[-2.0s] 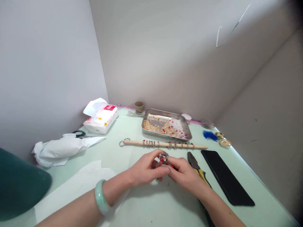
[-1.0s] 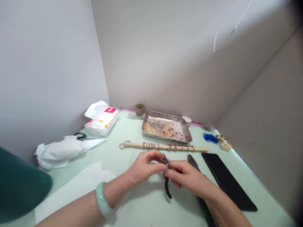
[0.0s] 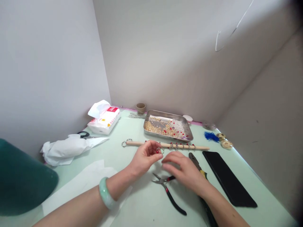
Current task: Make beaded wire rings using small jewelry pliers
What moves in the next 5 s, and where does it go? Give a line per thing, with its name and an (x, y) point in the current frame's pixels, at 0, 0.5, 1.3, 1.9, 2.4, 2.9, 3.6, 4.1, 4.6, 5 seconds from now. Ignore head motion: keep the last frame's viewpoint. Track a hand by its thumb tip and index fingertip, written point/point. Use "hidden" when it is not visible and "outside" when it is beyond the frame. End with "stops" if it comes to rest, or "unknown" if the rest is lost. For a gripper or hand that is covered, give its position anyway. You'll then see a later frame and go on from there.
wire ring with red bead: (160, 151) (164, 157) (164, 156) (161, 158) (163, 159) (163, 159) (163, 161) (162, 160) (164, 158) (165, 157)
left hand: (165, 156)/(161, 148) (166, 155)/(165, 151) (165, 154)/(161, 147) (155, 141)/(164, 141) (149, 137)/(165, 137) (149, 138)/(168, 138) (149, 139)/(171, 141) (147, 136)/(169, 140) (147, 136)/(168, 139) (157, 146)/(159, 149)
right hand: (164, 164)/(163, 167) (167, 157)/(167, 161) (164, 159)/(164, 154) (164, 160)/(161, 157) (163, 162)/(161, 155) (161, 163)/(159, 155) (158, 167)/(158, 160) (160, 166)/(157, 161) (165, 159)/(165, 159) (164, 157)/(166, 153)

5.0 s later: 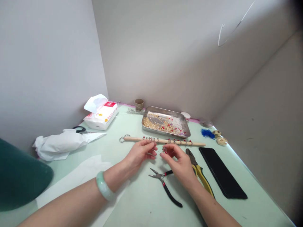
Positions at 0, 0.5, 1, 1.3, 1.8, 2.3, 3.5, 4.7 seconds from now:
wire ring with red bead: (163, 152) (154, 162) (155, 161) (155, 161) (155, 161) (156, 161) (163, 149) (166, 148)
left hand: (156, 142)/(157, 144) (140, 140)/(138, 142) (142, 136)/(143, 136) (142, 133)/(143, 135) (141, 133)/(142, 134) (142, 131)/(142, 132) (157, 141)/(159, 141) (152, 133)/(165, 140)
right hand: (162, 152)/(164, 148) (154, 166)/(153, 161) (157, 164)/(155, 159) (157, 163)/(155, 159) (157, 163)/(155, 159) (157, 163)/(155, 159) (165, 152)/(164, 146) (167, 151)/(166, 145)

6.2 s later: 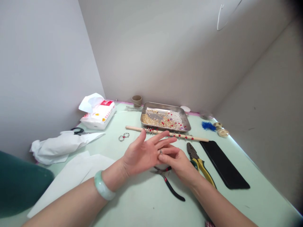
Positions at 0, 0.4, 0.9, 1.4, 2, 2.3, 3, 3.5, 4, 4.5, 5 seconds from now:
wire ring with red bead: (160, 152) (162, 150) (158, 155) (154, 147) (158, 154) (159, 155) (158, 154) (161, 154) (163, 153) (170, 146) (163, 150)
left hand: (144, 128)/(170, 133) (146, 127)/(168, 131) (146, 130)/(173, 135) (169, 172)/(159, 171) (170, 185)/(166, 186) (170, 188)/(167, 187) (171, 187)/(165, 183) (172, 186)/(164, 182) (171, 185)/(165, 181) (168, 176)/(169, 175) (162, 154)/(167, 149)
right hand: (159, 156)/(157, 157) (161, 152)/(161, 152) (156, 161)/(157, 160) (168, 146)/(163, 144) (159, 159)/(155, 154) (160, 158)/(157, 152) (158, 159)/(157, 153) (160, 163)/(159, 154) (162, 159)/(160, 153) (168, 148)/(167, 143) (166, 147)/(160, 141)

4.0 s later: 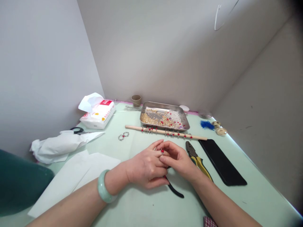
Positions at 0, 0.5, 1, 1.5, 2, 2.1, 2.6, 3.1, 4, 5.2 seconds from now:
wire ring with red bead: (162, 151) (169, 144) (162, 148) (161, 148) (160, 146) (160, 145) (161, 146) (161, 149) (160, 147) (157, 153)
left hand: (170, 182)/(164, 178) (167, 173)/(168, 172) (161, 153)/(165, 147) (159, 148)/(160, 147) (159, 143)/(157, 149) (160, 145)/(157, 151) (161, 142)/(160, 149) (162, 144)/(159, 148) (161, 144)/(159, 143) (98, 215)/(110, 210)
right hand: (161, 157)/(159, 151) (167, 146)/(166, 142) (164, 145)/(159, 139) (165, 144)/(158, 145) (161, 148)/(161, 152) (161, 148)/(161, 151) (162, 147)/(162, 151) (162, 149)/(162, 154) (162, 150)/(163, 154) (159, 156)/(159, 156)

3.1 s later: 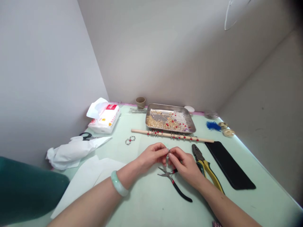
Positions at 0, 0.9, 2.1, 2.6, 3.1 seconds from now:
wire ring with red bead: (168, 154) (167, 152) (164, 158) (168, 154) (171, 149)
left hand: (170, 150)/(167, 154) (168, 149)/(166, 148) outside (183, 162)/(180, 169) (173, 145)/(171, 149)
right hand: (170, 154)/(169, 159) (169, 155)/(170, 159) (166, 161)/(166, 160) (168, 161)/(168, 163) (174, 150)/(172, 154)

